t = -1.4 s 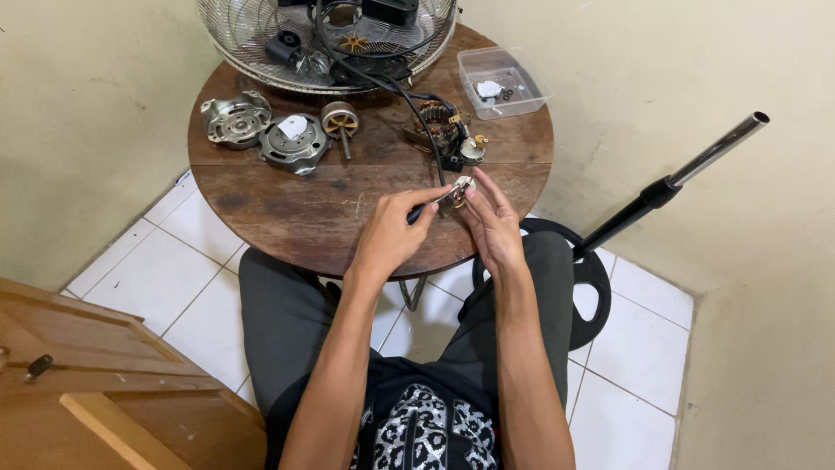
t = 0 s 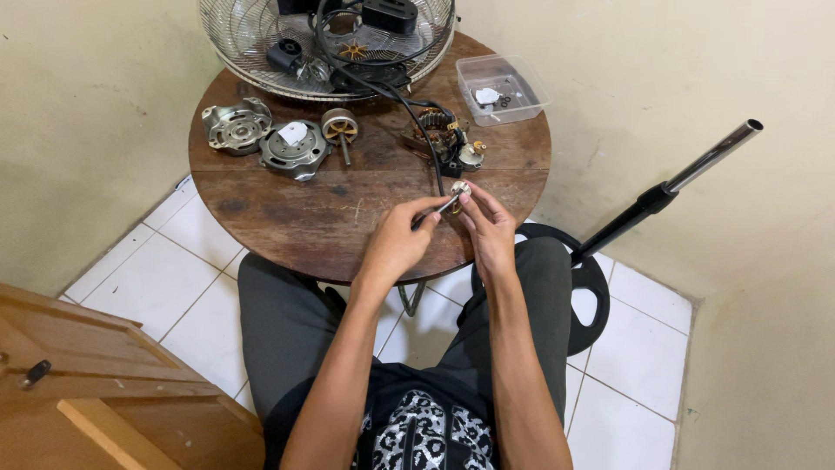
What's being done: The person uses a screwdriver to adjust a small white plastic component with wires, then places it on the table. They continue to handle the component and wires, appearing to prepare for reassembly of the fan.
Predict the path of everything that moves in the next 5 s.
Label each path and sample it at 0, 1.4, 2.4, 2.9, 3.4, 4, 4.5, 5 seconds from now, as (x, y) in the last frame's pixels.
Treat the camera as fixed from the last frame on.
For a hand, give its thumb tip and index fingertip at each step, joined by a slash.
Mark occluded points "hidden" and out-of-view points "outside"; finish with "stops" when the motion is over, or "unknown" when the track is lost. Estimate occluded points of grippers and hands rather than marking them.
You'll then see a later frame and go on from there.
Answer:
black-handled screwdriver: (428, 215) (309, 174) stops
plug insert wired to a black cord: (459, 192) (386, 171) (391, 168) (413, 150) (442, 163) (435, 159) (434, 174) (434, 170)
white plastic plug casing half: (292, 133) (297, 108) (348, 103) (379, 119) (399, 150) (399, 163) (396, 160) (406, 164)
left hand: (437, 217)/(444, 201) (318, 133)/(297, 109) (363, 139)/(347, 119) (391, 153)/(378, 126) (413, 177)/(396, 146) (413, 184)/(393, 159) (405, 176)/(396, 147) (412, 182)/(409, 150)
right hand: (464, 198)/(465, 182) (384, 178)/(389, 156) (395, 174)/(396, 156) (423, 157)/(418, 137) (452, 170)/(444, 148) (452, 167)/(446, 154) (443, 179)/(435, 155) (441, 178)/(432, 157)

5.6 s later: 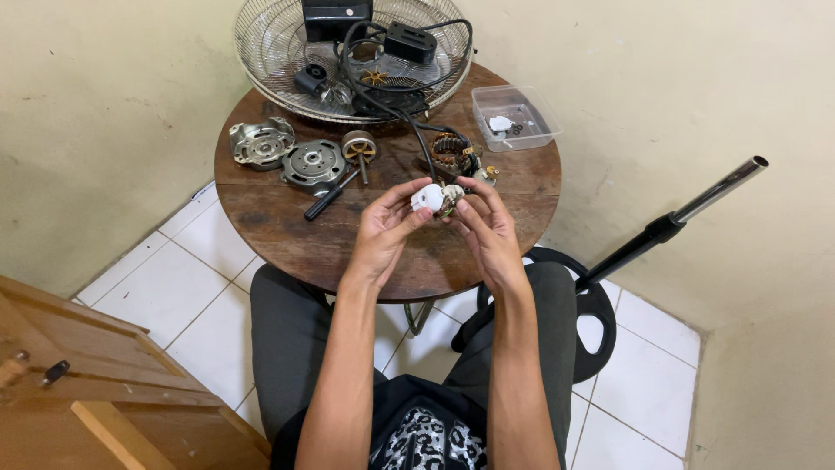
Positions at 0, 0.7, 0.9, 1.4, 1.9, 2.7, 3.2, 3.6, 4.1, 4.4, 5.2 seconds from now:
plug insert wired to a black cord: (451, 197) (448, 213) (441, 211) (429, 209) (433, 206) (447, 217) (447, 217) (441, 207) (438, 201) (430, 194) (424, 188)
white plastic plug casing half: (427, 198) (429, 209) (424, 204) (407, 201) (420, 202) (440, 199) (441, 198) (434, 190) (425, 184) (416, 179) (409, 173)
left hand: (429, 213)/(428, 181) (429, 228)/(431, 194) (419, 217)/(427, 188) (399, 214)/(412, 183) (414, 216)/(422, 186) (433, 212)/(434, 185) (438, 212)/(434, 184) (432, 205)/(423, 165) (425, 197)/(418, 170) (415, 188)/(407, 166) (405, 176)/(394, 158)
right hand: (463, 207)/(460, 181) (462, 209)/(444, 201) (457, 210)/(441, 201) (445, 210)/(436, 202) (446, 206)/(437, 199) (457, 203)/(442, 190) (460, 203)/(447, 200) (448, 218)/(444, 191) (438, 223)/(443, 184) (428, 212)/(433, 176) (439, 205)/(440, 179)

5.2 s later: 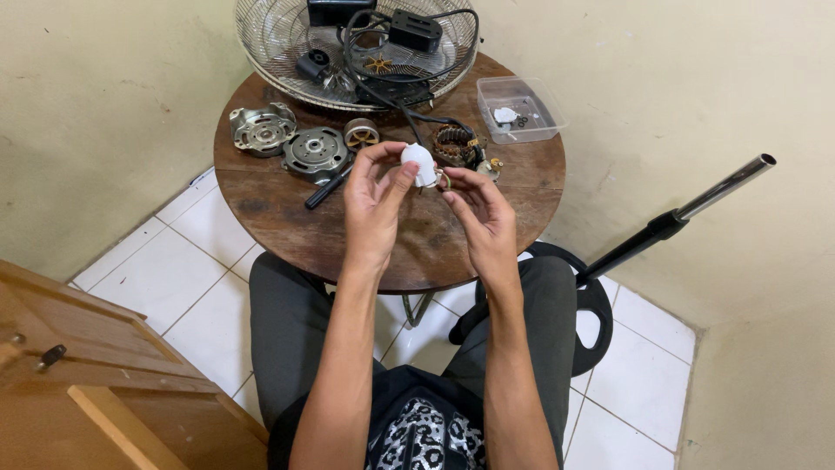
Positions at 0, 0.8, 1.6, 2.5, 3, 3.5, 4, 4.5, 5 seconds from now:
plug insert wired to a black cord: (432, 179) (422, 187) (403, 165) (410, 153) (399, 158) (402, 161) (406, 161) (397, 151) (394, 156)
white plastic plug casing half: (417, 163) (415, 173) (394, 149) (406, 149) (405, 150) (407, 153) (412, 155) (395, 147) (391, 137)
left hand: (413, 166)/(402, 147) (405, 171)/(410, 150) (392, 165)/(398, 127) (408, 168)/(416, 131) (415, 168)/(414, 133) (395, 153)/(416, 147) (401, 157)/(417, 147) (376, 143)/(391, 134) (388, 142)/(392, 128)
right hand: (447, 196)/(449, 170) (445, 194)/(441, 174) (431, 194)/(432, 170) (446, 136)/(437, 123) (430, 126)/(422, 117) (433, 139)/(424, 129) (425, 146)/(428, 131) (430, 151)/(437, 136) (424, 161)/(431, 149)

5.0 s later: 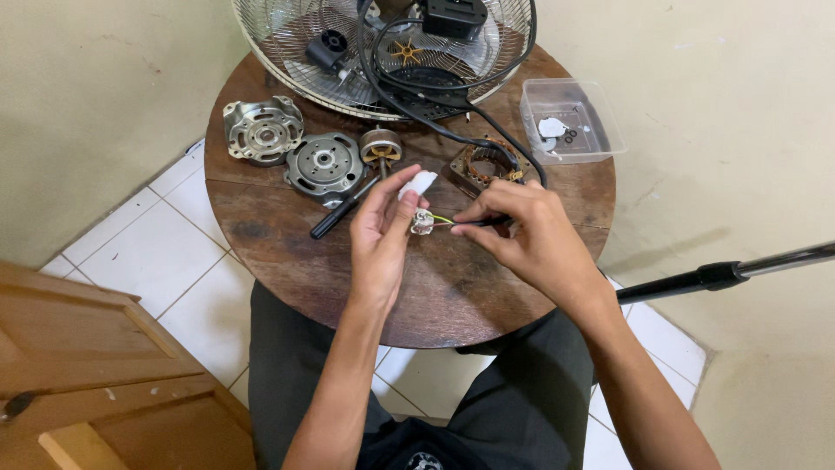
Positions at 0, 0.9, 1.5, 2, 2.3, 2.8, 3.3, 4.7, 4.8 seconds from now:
plug insert wired to a black cord: (421, 222) (446, 204) (453, 190) (454, 196) (459, 202) (432, 197) (434, 214) (457, 182) (470, 166)
white plastic plug casing half: (417, 184) (429, 192) (431, 189) (443, 178) (450, 189) (431, 175) (435, 192) (468, 167) (480, 150)
left hand: (414, 193)/(419, 169) (422, 207)/(427, 170) (435, 209)/(421, 175) (448, 201)/(441, 158) (464, 212)/(449, 154) (427, 191)/(433, 150) (426, 203)/(452, 174) (487, 169)/(477, 162) (500, 150)/(489, 145)
right hand: (460, 234)/(469, 219) (487, 216)/(468, 211) (492, 209)/(477, 193) (485, 217)/(467, 208) (480, 222)/(466, 205) (481, 198)/(471, 175) (481, 187)/(471, 174) (563, 137)/(556, 113) (551, 141)/(550, 114)

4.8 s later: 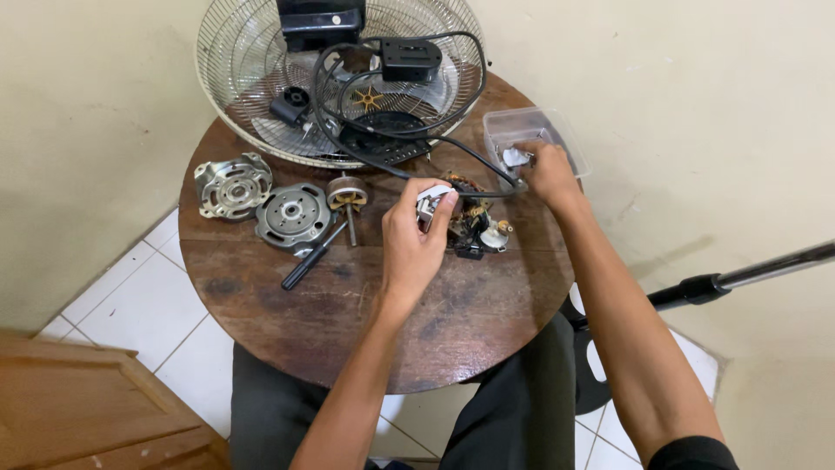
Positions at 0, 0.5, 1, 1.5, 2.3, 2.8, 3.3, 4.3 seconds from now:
plug insert wired to a black cord: (427, 209) (441, 195) (410, 243) (412, 272) (429, 282) hidden hidden (437, 271)
white plastic plug casing half: (434, 193) (449, 182) (417, 229) (420, 258) (433, 266) (438, 267) (441, 266) (452, 262)
white plastic plug casing half: (515, 157) (538, 151) (454, 255) (445, 271) (441, 280) (441, 282) (444, 281) (446, 276)
left hand: (453, 192)/(443, 187) (468, 182)/(459, 177) (434, 231)/(429, 224) (433, 263)/(428, 251) (428, 270)/(441, 251) (432, 280)/(441, 253) (438, 278)/(444, 249) (441, 286)/(434, 254)
right hand: (520, 170)/(516, 145) (527, 158)/(544, 139) (459, 267)/(452, 252) (443, 281)/(442, 256) (440, 283)/(437, 267) (449, 279)/(446, 255) (451, 280)/(447, 251) (468, 265)/(456, 251)

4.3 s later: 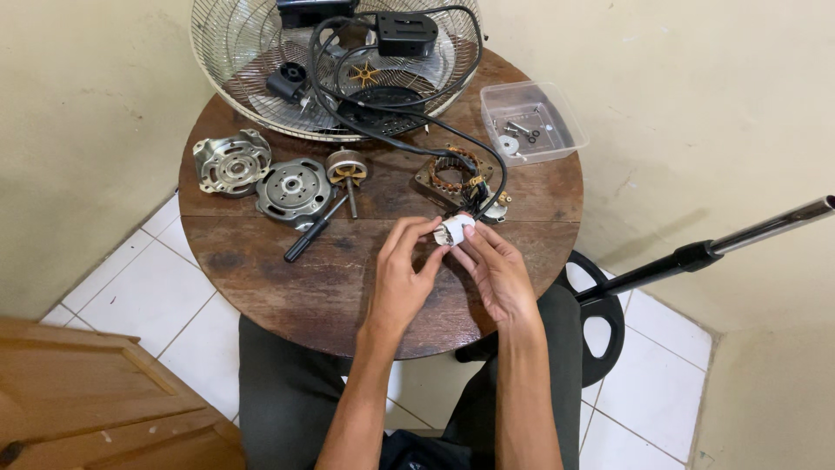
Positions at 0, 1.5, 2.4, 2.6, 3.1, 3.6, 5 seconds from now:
white plastic plug casing half: (457, 227) (453, 225) (450, 226) (448, 231) (436, 229) (431, 219) (432, 226)
left hand: (447, 250)/(439, 219) (445, 253)/(440, 222) (436, 247)/(429, 218) (435, 250)/(436, 221) (432, 238)/(431, 214) (429, 229)/(423, 210) (426, 224)/(423, 210)
right hand: (473, 230)/(460, 218) (471, 233)/(456, 214) (459, 240)/(454, 214) (450, 249)/(451, 218) (442, 260)/(462, 208) (439, 253)/(480, 212) (439, 243)/(445, 218)

